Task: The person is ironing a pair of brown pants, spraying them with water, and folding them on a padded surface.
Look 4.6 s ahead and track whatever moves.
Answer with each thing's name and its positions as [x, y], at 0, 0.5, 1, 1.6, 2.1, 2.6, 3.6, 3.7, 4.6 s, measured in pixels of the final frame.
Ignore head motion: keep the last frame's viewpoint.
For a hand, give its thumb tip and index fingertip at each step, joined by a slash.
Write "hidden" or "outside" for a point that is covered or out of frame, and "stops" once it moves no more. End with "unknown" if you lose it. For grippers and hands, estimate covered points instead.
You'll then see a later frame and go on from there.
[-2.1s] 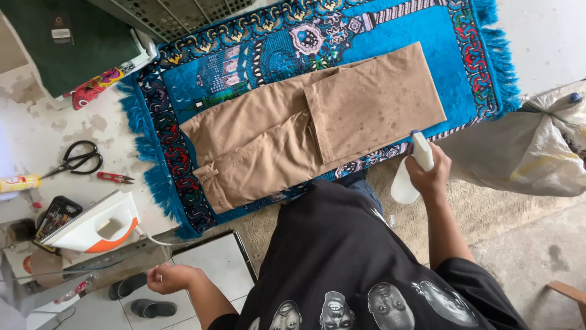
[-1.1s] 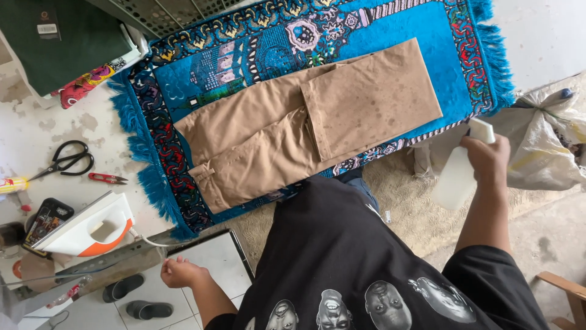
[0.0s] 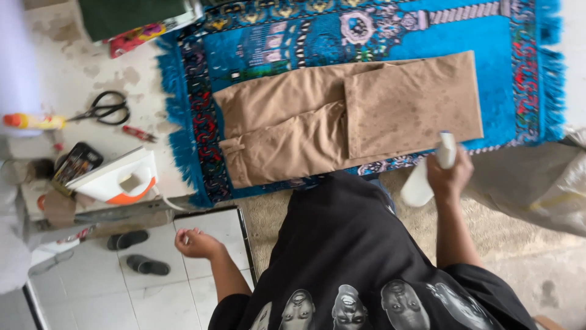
white spray bottle with blue nozzle: [428, 174] [367, 162] [381, 151] [546, 123] [571, 105] stops
white and orange clothes iron: [119, 180] [119, 180] [129, 180] [233, 181] [359, 134] [436, 97] [373, 105] [375, 118] [375, 137]
left hand: [188, 232]/[180, 230] [149, 200]/[127, 215] [147, 186]/[131, 186] [243, 192]/[227, 192] [362, 151]/[347, 158] [455, 110]/[432, 126] [351, 152]/[351, 131] [350, 153]/[352, 130] [343, 155]/[346, 127]
right hand: [435, 157]/[445, 148] [362, 160]/[363, 141] [383, 152]/[389, 138] [560, 120]/[573, 136] outside [422, 144]/[436, 121] [373, 113]/[386, 106] [377, 129]/[389, 121] [378, 151]/[385, 149]

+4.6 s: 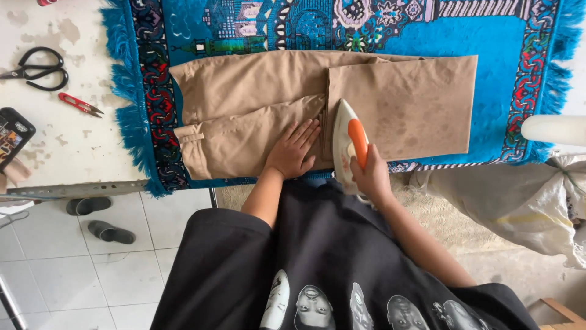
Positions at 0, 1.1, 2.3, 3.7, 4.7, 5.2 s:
white and orange clothes iron: [351, 145] [349, 92] [346, 119] [351, 117] [344, 124] [345, 152]
right hand: [352, 159]/[360, 157] [352, 103]/[360, 100] [348, 134]/[359, 129] [352, 128]/[362, 127] [346, 138]/[358, 133] [348, 168]/[359, 160]

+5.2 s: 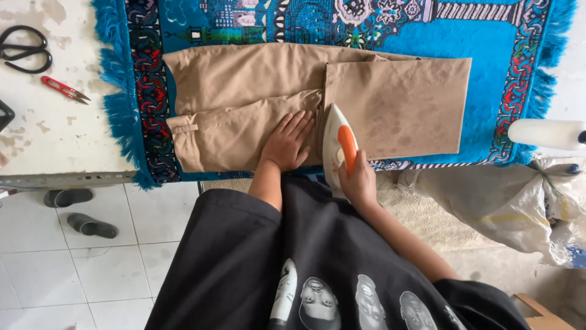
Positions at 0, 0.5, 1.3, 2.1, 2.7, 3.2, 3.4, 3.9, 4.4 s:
white and orange clothes iron: [340, 148] [339, 145] [341, 133] [346, 87] [347, 102] [346, 108] [343, 85] [341, 87] [344, 109]
right hand: [343, 164]/[354, 157] [342, 160]/[353, 153] [344, 144]/[357, 137] [349, 92]/[363, 84] [352, 112]/[365, 104] [352, 120]/[362, 112] [348, 92]/[359, 84] [347, 97]/[357, 87] [348, 124]/[359, 113]

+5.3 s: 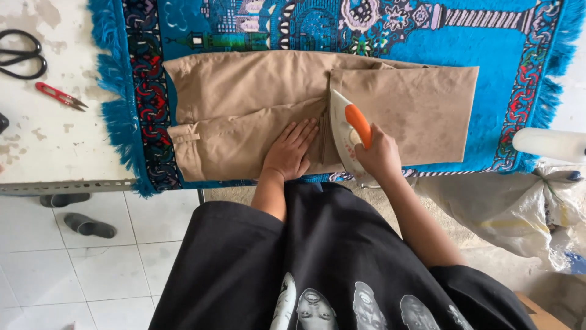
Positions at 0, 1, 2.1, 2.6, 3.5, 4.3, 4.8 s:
white and orange clothes iron: [353, 135] [360, 123] [367, 104] [381, 149] [405, 98] [442, 105] [400, 137]
left hand: [309, 157]/[319, 126] [309, 157]/[319, 127] [315, 168]/[330, 141] stops
right hand: [358, 147]/[369, 130] [365, 140]/[373, 133] [374, 121]/[384, 113] [383, 166]/[395, 159] [411, 114]/[422, 108] [448, 116]/[461, 110] [404, 150]/[415, 141]

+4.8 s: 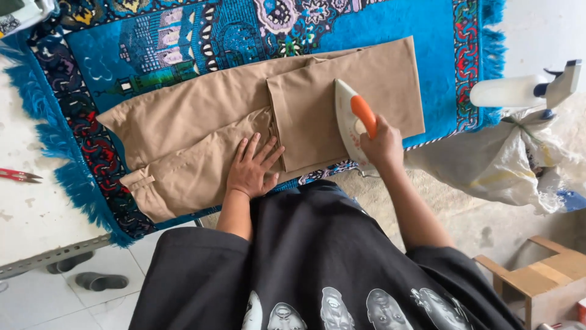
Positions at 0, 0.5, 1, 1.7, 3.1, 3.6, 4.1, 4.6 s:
white and orange clothes iron: [356, 124] [414, 76] [396, 127] [334, 144] [369, 90] [401, 76] [314, 114] [397, 105]
right hand: [363, 135]/[372, 123] [421, 81]/[433, 74] [404, 138]/[414, 130] [340, 161]/[350, 146] [374, 103]/[385, 99] [410, 82]/[419, 75] [303, 128]/[324, 125] [415, 93]/[413, 102]

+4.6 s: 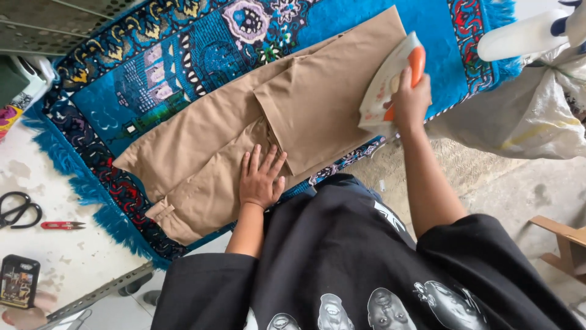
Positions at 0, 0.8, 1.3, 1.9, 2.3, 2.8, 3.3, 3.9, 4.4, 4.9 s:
white and orange clothes iron: [394, 84] [364, 107] [392, 74] [392, 91] [333, 136] [360, 116] [378, 90] [403, 80] [387, 112] [390, 127]
right hand: [409, 67]/[411, 77] [374, 95]/[383, 99] [406, 57]/[416, 60] [397, 82]/[403, 81] [331, 136]/[340, 134] [374, 106]/[379, 108] [391, 75]/[393, 85] [417, 60]/[423, 66] [402, 102]/[407, 106] [399, 122]/[403, 126]

